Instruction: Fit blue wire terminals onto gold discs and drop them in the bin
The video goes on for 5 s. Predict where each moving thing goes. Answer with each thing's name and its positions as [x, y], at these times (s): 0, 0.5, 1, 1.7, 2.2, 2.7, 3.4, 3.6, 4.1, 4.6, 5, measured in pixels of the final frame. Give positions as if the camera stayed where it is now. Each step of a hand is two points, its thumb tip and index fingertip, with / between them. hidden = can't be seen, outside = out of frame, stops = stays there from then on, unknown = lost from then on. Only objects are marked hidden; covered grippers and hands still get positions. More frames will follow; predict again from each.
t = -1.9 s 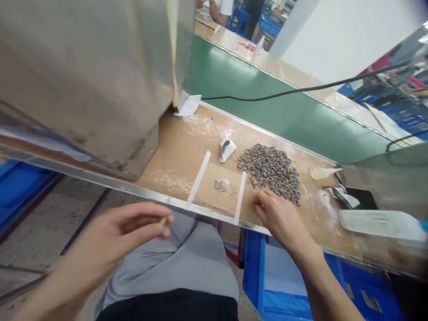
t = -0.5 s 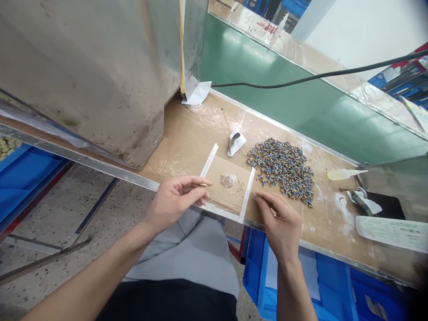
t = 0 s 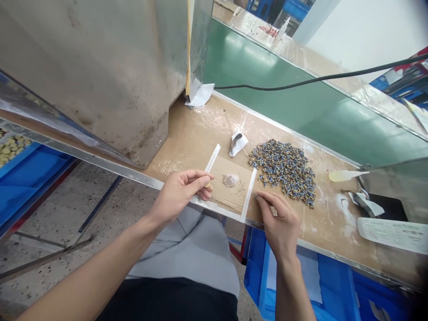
gold disc: [208, 185] hidden hidden [205, 182] [215, 183] [217, 185] [216, 188] [216, 187] [217, 188] [215, 190] [218, 191]
blue and gold terminal: [255, 194] [256, 194] [235, 179] [231, 180] [238, 176] [241, 177] [220, 186] [219, 187] [216, 189] [218, 192] [219, 194]
left hand: [213, 177]/[215, 178] [217, 178]/[213, 177] [210, 180]/[216, 180] [213, 183]/[215, 179] [217, 184]/[222, 180] [218, 186]/[224, 181] [220, 190]/[223, 184] [220, 190]/[223, 184] [218, 191]/[223, 185] [217, 193]/[221, 189] [219, 195]/[224, 188]
right hand: [262, 198]/[257, 195] [264, 197]/[259, 193] [244, 181]/[237, 178] [240, 182]/[232, 178] [247, 178]/[239, 174] [248, 180]/[242, 176] [228, 190]/[221, 185] [228, 190]/[221, 185] [228, 194]/[215, 189] [223, 199]/[212, 194] [226, 205]/[218, 200]

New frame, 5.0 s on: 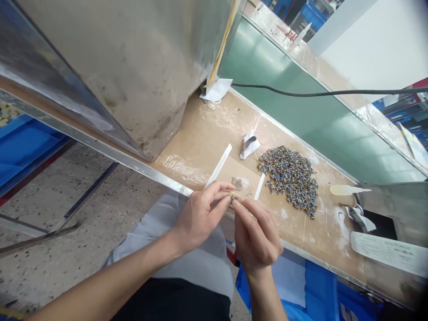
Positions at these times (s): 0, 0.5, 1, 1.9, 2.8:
gold disc: [232, 194] [250, 216] [251, 224] [263, 241] hidden
blue and gold terminal: [233, 198] [253, 221] [253, 231] [265, 251] hidden
left hand: [232, 199]/[237, 192] [247, 219]/[254, 221] [244, 224]/[248, 234] [257, 240]/[259, 251] [269, 262]/[258, 260]
right hand: [239, 210]/[235, 205] [252, 236]/[259, 235] [249, 250]/[260, 248] [270, 244]/[271, 240] [276, 242]/[274, 243]

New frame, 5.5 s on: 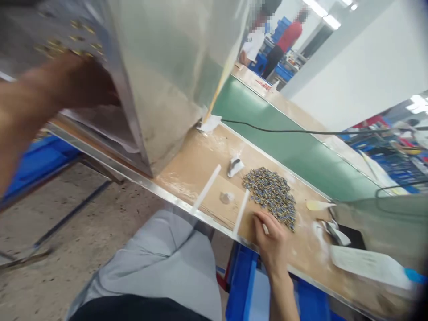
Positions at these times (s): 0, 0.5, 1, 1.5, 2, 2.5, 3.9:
gold disc: hidden hidden [163, 208] [177, 214] [179, 214] [209, 216] [216, 223]
blue and gold terminal: hidden [252, 208] [234, 196] [231, 196] [233, 192] [222, 213] [218, 226]
right hand: [259, 219]/[254, 214] [258, 211]/[256, 207] [242, 199]/[236, 196] [239, 199]/[233, 196] [241, 194]/[235, 191] [229, 220]/[227, 215] [225, 239]/[218, 231]

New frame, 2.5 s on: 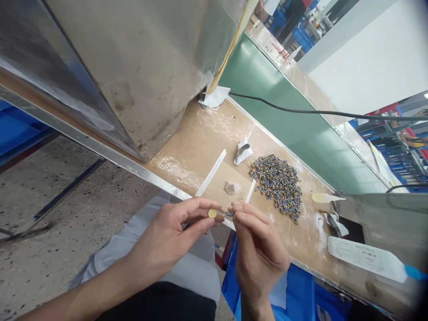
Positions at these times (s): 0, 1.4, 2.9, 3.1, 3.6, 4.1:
gold disc: [212, 214] [221, 225] [253, 253] [264, 271] hidden hidden
blue and gold terminal: [229, 213] [224, 229] [252, 259] [262, 273] hidden hidden
left hand: [219, 219]/[223, 209] [224, 230]/[234, 225] [253, 259]/[238, 264] [267, 275]/[253, 273] [241, 271]/[232, 261] [234, 260]/[227, 255]
right hand: [236, 221]/[237, 218] [231, 243]/[225, 240] [259, 262]/[260, 253] [265, 277]/[267, 270] unknown

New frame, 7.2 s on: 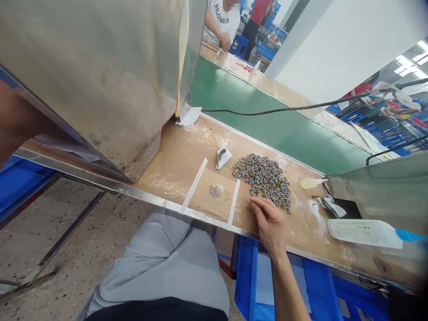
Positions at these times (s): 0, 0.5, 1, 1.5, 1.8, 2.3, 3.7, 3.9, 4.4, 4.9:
gold disc: hidden hidden [186, 199] [195, 200] [195, 197] [194, 198] [204, 203] stops
blue and gold terminal: hidden hidden [242, 204] [232, 192] [221, 188] [218, 189] [207, 203] stops
right hand: [255, 205]/[251, 201] [249, 207]/[245, 205] [249, 207]/[244, 204] [240, 195]/[236, 192] [230, 190]/[222, 188] [227, 192]/[218, 189] [215, 205]/[210, 203] [214, 205]/[210, 202] [215, 207]/[207, 204] [216, 212]/[203, 206]

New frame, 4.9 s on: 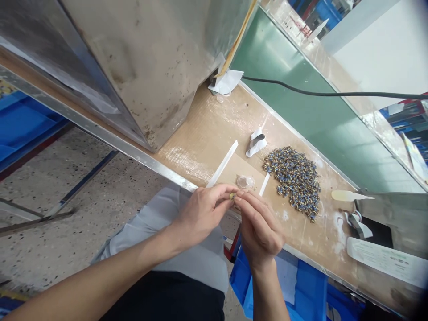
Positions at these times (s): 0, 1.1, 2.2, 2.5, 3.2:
gold disc: [231, 195] [245, 217] [268, 250] [281, 269] hidden
blue and gold terminal: [234, 197] [247, 223] [269, 256] [278, 270] hidden
left hand: [236, 201]/[247, 189] [240, 220]/[250, 220] [263, 251]/[262, 257] [279, 267]/[272, 262] [243, 247]/[232, 240]
right hand: [244, 208]/[235, 201] [248, 238]/[256, 235] [272, 256]/[272, 250] [286, 269]/[284, 263] [271, 244]/[270, 244]

